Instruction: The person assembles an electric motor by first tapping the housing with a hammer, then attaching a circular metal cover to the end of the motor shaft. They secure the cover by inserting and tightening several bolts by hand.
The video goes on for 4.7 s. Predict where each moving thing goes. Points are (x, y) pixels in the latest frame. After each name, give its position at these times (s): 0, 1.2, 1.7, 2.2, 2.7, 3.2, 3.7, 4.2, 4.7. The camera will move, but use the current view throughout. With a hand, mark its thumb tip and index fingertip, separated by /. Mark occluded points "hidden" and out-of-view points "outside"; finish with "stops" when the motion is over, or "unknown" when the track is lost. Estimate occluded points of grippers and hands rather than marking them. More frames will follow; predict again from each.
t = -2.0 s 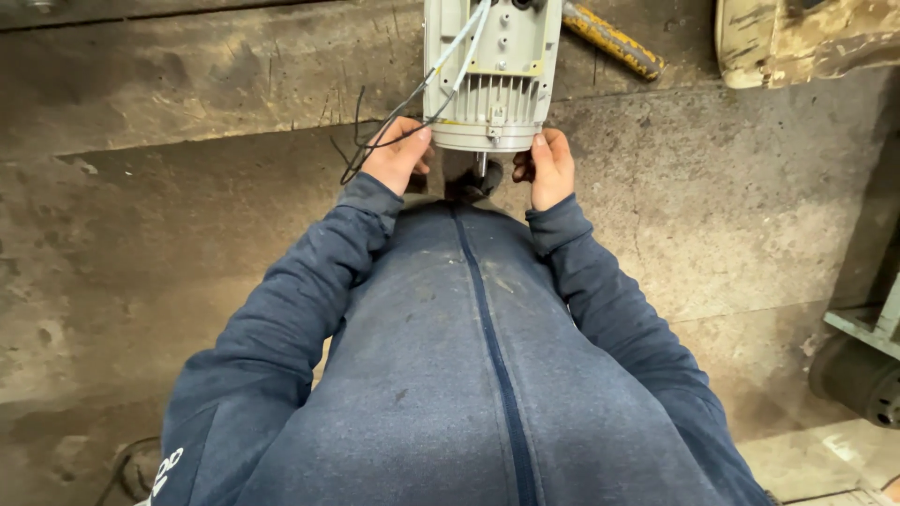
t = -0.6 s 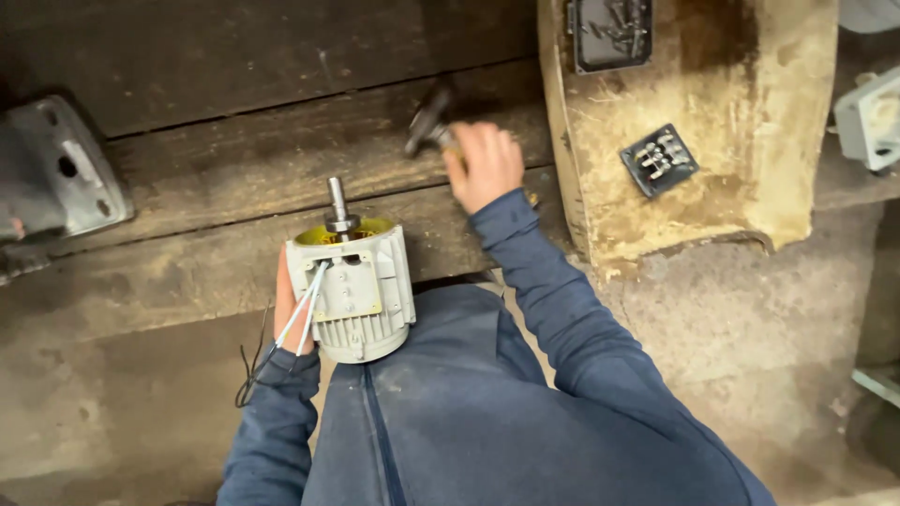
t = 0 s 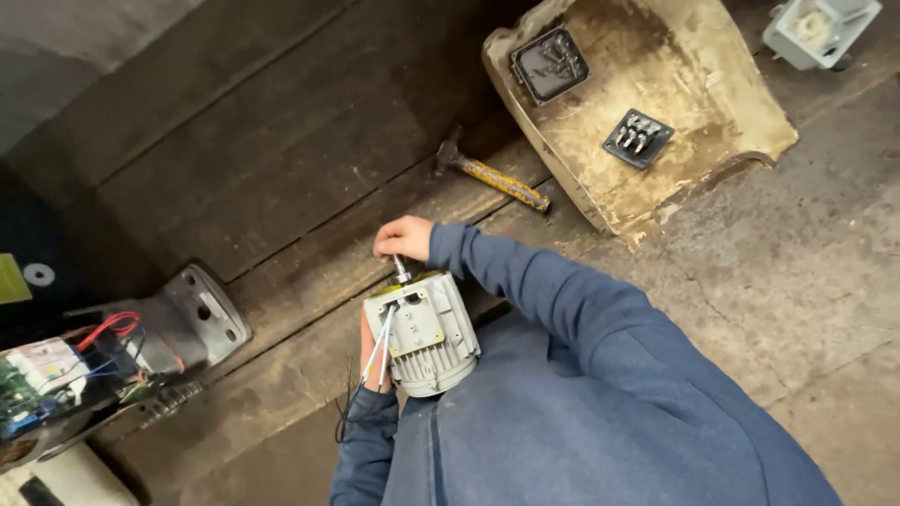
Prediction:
light grey electric motor: (423, 332) (331, 374) (313, 400) (314, 397) (310, 393) (290, 388) (239, 415) (247, 421) (236, 424)
left hand: (385, 327)/(370, 299) (289, 415)/(259, 348) (283, 432)/(243, 376) (279, 422)/(241, 378) (273, 411)/(245, 372) (250, 355)/(255, 332) (192, 418)/(194, 382) (225, 429)/(228, 396) (208, 430)/(218, 400)
right hand: (378, 247)/(375, 249) (405, 352)/(409, 347) (381, 411)/(390, 393) (391, 400)/(409, 399) (385, 392)/(408, 409) (344, 432)/(369, 428) (259, 477)/(301, 448) (277, 497)/(317, 459) (279, 483)/(299, 457)

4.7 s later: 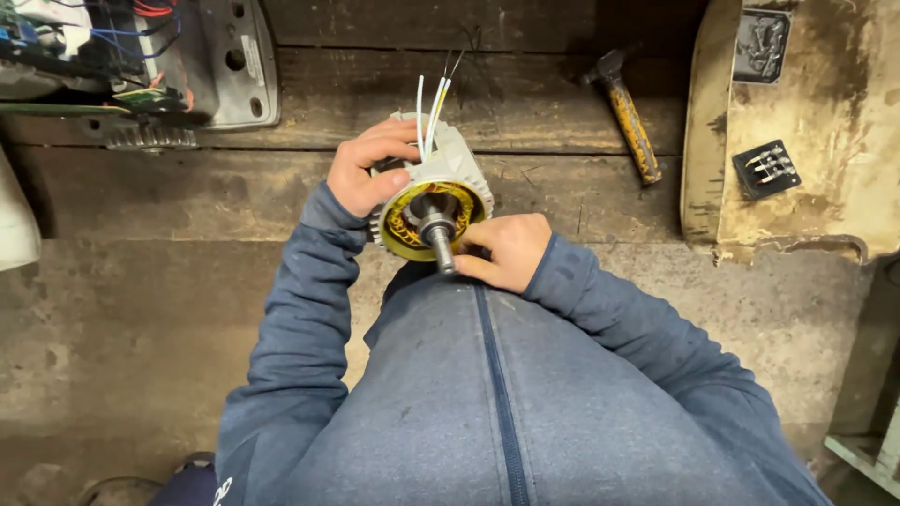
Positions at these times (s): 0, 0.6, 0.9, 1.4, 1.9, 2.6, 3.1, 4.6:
light grey electric motor: (430, 187) (446, 191) (451, 188) (470, 176) (464, 182) (475, 174) (448, 150) (401, 157)
circular metal motor end cover: hidden outside outside outside outside outside (527, 210) (542, 190)
left hand: (406, 177)/(416, 154) (387, 171)/(390, 145) (381, 171)/(378, 146) (399, 157)/(386, 145) (389, 160)/(378, 147) (404, 153)/(394, 141) (404, 141)/(394, 125) (388, 180)/(375, 122)
right hand: (455, 265)/(469, 252) (578, 181)/(580, 172) (893, 90)/(897, 88) outside outside outside (571, 246)/(557, 230) (465, 199)/(469, 154)

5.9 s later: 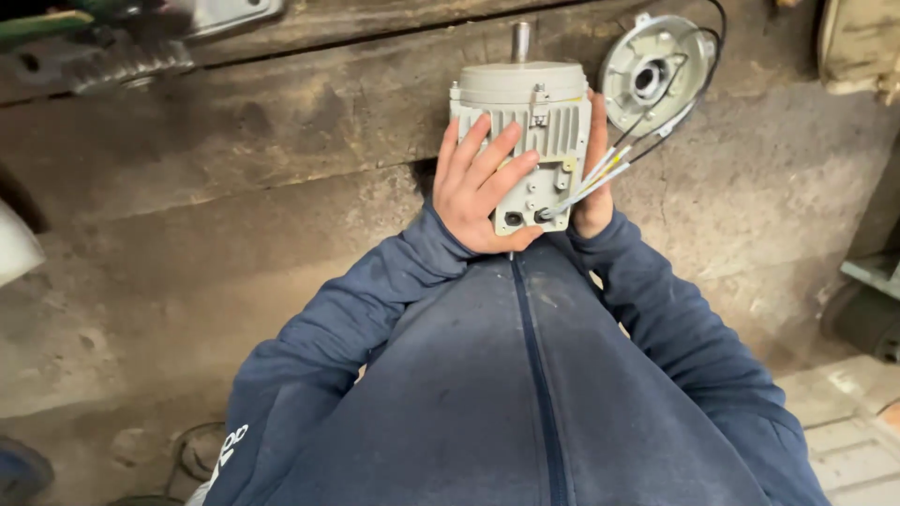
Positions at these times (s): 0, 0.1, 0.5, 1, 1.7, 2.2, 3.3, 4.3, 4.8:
light grey electric motor: (522, 146) (515, 145) (512, 130) (548, 118) stops
circular metal motor end cover: (654, 76) (654, 76) (654, 76) (654, 76) (670, 81) (672, 120) (607, 249) (551, 233) (510, 251)
left hand: (540, 227)/(528, 155) (544, 227)/(532, 158) (552, 220)/(534, 148) (562, 216)/(530, 132) (617, 213)/(625, 193) (642, 220)/(657, 209) (608, 273)/(594, 211) (551, 311)/(506, 237) (499, 319)/(462, 249)
right hand: (599, 168)/(595, 92) (584, 152)/(591, 91) (607, 131)/(590, 77) (621, 206)/(631, 163) (682, 160)/(722, 120) (699, 180)/(721, 168) (646, 308)/(698, 226) (608, 288)/(615, 200) (567, 304)/(571, 216)

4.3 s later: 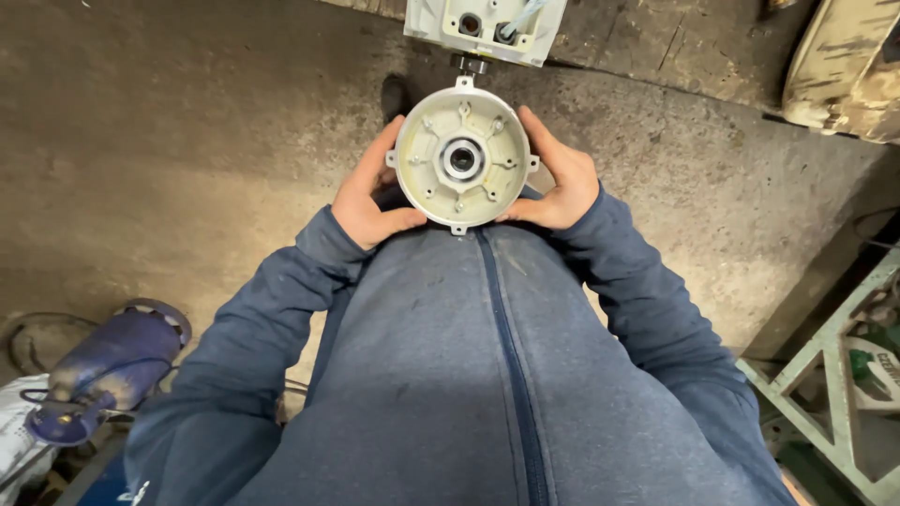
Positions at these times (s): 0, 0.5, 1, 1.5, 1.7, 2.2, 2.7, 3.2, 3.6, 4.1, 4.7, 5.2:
circular metal motor end cover: (461, 157) (408, 161) (418, 162) (464, 136) (463, 121) (462, 112) stops
left hand: (426, 224)/(399, 124) (367, 221)/(345, 123) (373, 195)/(372, 121) (418, 150)/(421, 94) (420, 129)/(419, 81) (417, 112)/(415, 73) (418, 115)/(415, 70) (418, 122)/(417, 70) (418, 112)/(416, 71) (419, 104)/(415, 78) (421, 95)/(416, 74) (421, 90)/(418, 65)
right hand: (496, 220)/(526, 111) (445, 222)/(475, 116) (449, 214)/(463, 118) (495, 179)/(508, 110) (505, 153)/(511, 94) (506, 134)/(508, 84) (507, 134)/(507, 83) (506, 139)/(506, 82) (509, 129)/(506, 83) (512, 118)/(508, 89) (518, 110)/(510, 87) (517, 111)/(508, 87)

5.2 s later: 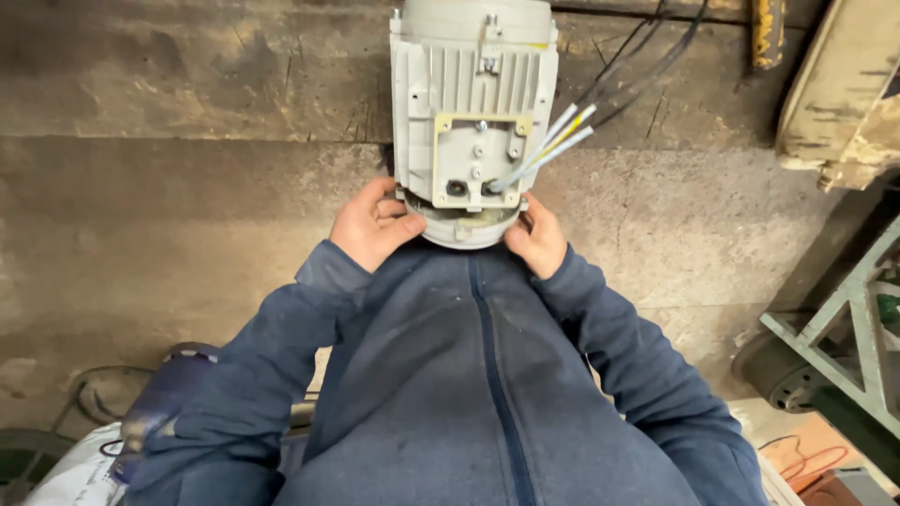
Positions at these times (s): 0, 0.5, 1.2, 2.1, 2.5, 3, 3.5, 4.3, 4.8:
light grey electric motor: (472, 107) (472, 107) (472, 107) (476, 102) (480, 108) (481, 95) (479, 95) (482, 75) (479, 73)
circular metal motor end cover: (463, 222) (467, 225) (465, 211) (472, 224) (473, 224) (470, 216) (471, 215) (471, 206) (469, 204)
left hand: (417, 221)/(410, 185) (422, 218)/(416, 187) (427, 206)/(408, 180) (473, 230)/(428, 150) (475, 220)/(432, 151) (449, 218)/(426, 139) (448, 211)/(423, 131) (442, 218)/(420, 124) (436, 227)/(418, 128)
right hand: (512, 231)/(500, 185) (512, 229)/(496, 191) (513, 207)/(493, 186) (477, 243)/(571, 115) (480, 231)/(570, 113) (487, 226)/(570, 115) (489, 209)/(566, 109) (496, 223)/(564, 116) (520, 210)/(556, 128)

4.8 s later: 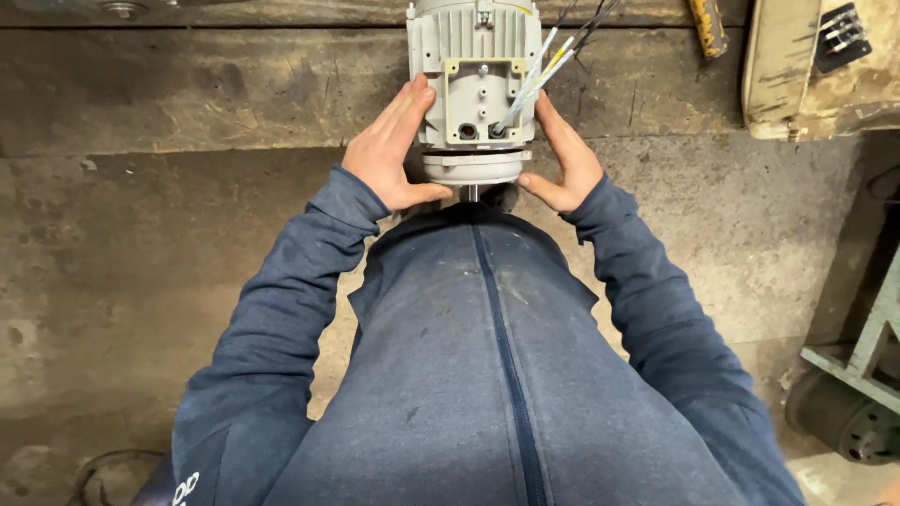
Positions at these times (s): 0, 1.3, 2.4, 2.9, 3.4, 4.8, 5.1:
light grey electric motor: (474, 76) (472, 76) (468, 78) (470, 71) (468, 71) (481, 95) (481, 99)
yellow-handled hammer: (709, 27) (709, 27) (709, 27) (709, 27) (709, 27) (567, 239) (550, 223)
right hand: (520, 179)/(540, 99) (495, 176)/(537, 97) (508, 168)/(539, 96) (511, 167)/(541, 97) (587, 100)/(608, 58) (578, 250)/(577, 227) (558, 237)/(558, 212)

